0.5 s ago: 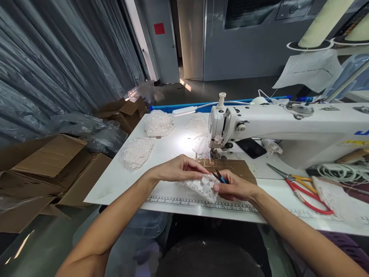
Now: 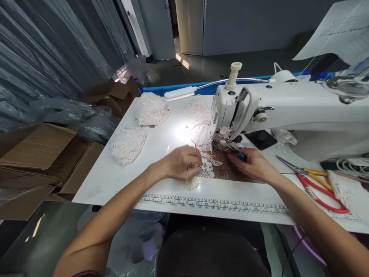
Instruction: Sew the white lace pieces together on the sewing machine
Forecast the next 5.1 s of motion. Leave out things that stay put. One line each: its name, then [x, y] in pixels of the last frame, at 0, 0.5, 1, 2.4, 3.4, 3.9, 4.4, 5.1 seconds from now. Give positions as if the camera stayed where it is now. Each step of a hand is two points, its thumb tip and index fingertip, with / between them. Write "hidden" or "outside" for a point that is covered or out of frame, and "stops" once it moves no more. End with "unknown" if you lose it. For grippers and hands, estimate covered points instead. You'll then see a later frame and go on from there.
white lace piece: [203, 167] [206, 162] [201, 161] [195, 170] [195, 161] [203, 158] [203, 156] [199, 154]
blue thread snips: [238, 155] [231, 159] hidden [258, 154] stops
left hand: [202, 171]/[202, 169] [202, 159]/[208, 166] [207, 158]/[202, 149] [207, 163]/[210, 163] [213, 158]/[213, 142] [203, 156]/[204, 154] [208, 161]/[208, 160] [209, 167]/[211, 167]
right hand: [229, 157]/[228, 157] [221, 157]/[214, 158] [215, 159]/[215, 168] [223, 164]/[217, 163] [226, 164]/[226, 170] [244, 186]/[228, 182] [220, 173]/[208, 167] [223, 162]/[211, 153]

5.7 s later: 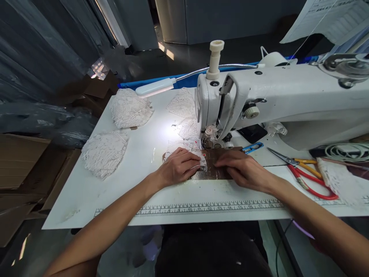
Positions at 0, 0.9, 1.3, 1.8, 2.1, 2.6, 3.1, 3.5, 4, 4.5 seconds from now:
left hand: [200, 168]/[201, 166] [199, 168]/[202, 167] [204, 176]/[204, 168] [202, 167]/[200, 157] [202, 168]/[201, 157] [202, 168]/[202, 155] [198, 157]/[201, 151] stops
right hand: [229, 170]/[214, 172] [217, 164]/[203, 162] [216, 167]/[203, 166] [215, 168]/[202, 166] [216, 168]/[203, 166] [216, 167]/[203, 165] [212, 165]/[198, 162] stops

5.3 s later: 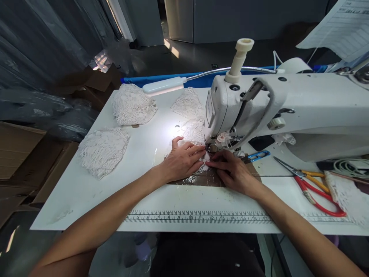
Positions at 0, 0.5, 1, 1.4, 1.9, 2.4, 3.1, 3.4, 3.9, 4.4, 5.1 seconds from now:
white lace piece: [196, 159] [196, 153] [195, 150] [196, 149] [188, 148] stops
left hand: [203, 162]/[207, 155] [205, 165]/[208, 163] [203, 161]/[207, 158] [205, 159]/[206, 155] [204, 159]/[205, 160] [204, 160]/[207, 159] [205, 160]/[207, 160] [205, 161]/[208, 160] [205, 162]/[208, 160] [206, 156]/[207, 155] [206, 161]/[208, 160]
right hand: [217, 170]/[205, 165] [218, 170]/[205, 165] [218, 168]/[204, 160] [220, 164]/[209, 151] [223, 163]/[214, 158] [217, 169]/[206, 162] [219, 169]/[207, 162] [221, 168]/[209, 163] [223, 161]/[211, 156] [221, 167]/[208, 158] [219, 169]/[208, 161]

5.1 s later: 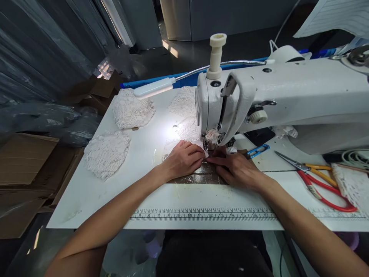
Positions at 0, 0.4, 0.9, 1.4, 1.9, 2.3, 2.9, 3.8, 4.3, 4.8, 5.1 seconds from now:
white lace piece: [186, 148] [186, 148] [187, 148] [188, 149] [188, 152] [189, 150] [182, 139] [180, 158] [179, 162] stops
left hand: [203, 159]/[205, 158] [203, 160]/[206, 159] [201, 162]/[205, 161] [200, 163]/[204, 160] [199, 162]/[206, 152] [197, 161]/[205, 151] [184, 151]/[195, 147] [187, 151]/[195, 138] [192, 150]/[196, 146] [193, 149]/[196, 145] [193, 152]/[195, 147]
right hand: [217, 167]/[205, 159] [222, 158]/[209, 154] [218, 165]/[206, 157] [214, 164]/[205, 157] [214, 162]/[208, 154] [220, 148]/[215, 145] [224, 157]/[223, 153] [207, 175]/[200, 173] [196, 168]/[189, 162] [197, 168]/[190, 161] [198, 168]/[192, 164]

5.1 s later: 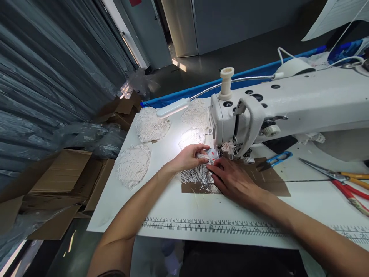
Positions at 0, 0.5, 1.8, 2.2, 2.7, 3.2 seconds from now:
white lace piece: [196, 172] [199, 165] [193, 178] [198, 199] [204, 204] [199, 199]
white lace piece: [193, 138] [193, 138] [193, 138] [193, 138] [193, 138] [199, 157]
blue thread snips: [275, 161] [275, 161] hidden hidden hidden [280, 173]
left hand: [210, 161]/[211, 156] [203, 159]/[207, 151] [207, 199]/[210, 197] [216, 227]/[221, 212] [204, 195]/[208, 185] [224, 163]/[217, 159]
right hand: [215, 177]/[209, 173] [256, 169]/[244, 160] [220, 171]/[226, 176] [210, 174]/[225, 184] [236, 175]/[246, 181] [273, 174]/[269, 164]

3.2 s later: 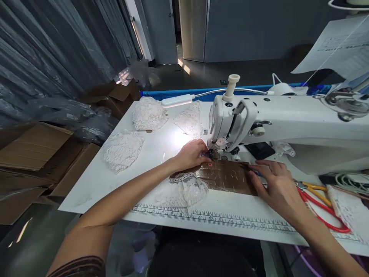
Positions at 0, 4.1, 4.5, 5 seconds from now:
white lace piece: [190, 154] [186, 163] [189, 160] [194, 155]
left hand: [212, 161]/[207, 157] [196, 139]/[198, 137] [198, 161]/[200, 157] [205, 156]/[207, 156]
right hand: [252, 176]/[250, 168] [258, 172]/[256, 162] [207, 173]/[201, 165] [213, 168]/[210, 159]

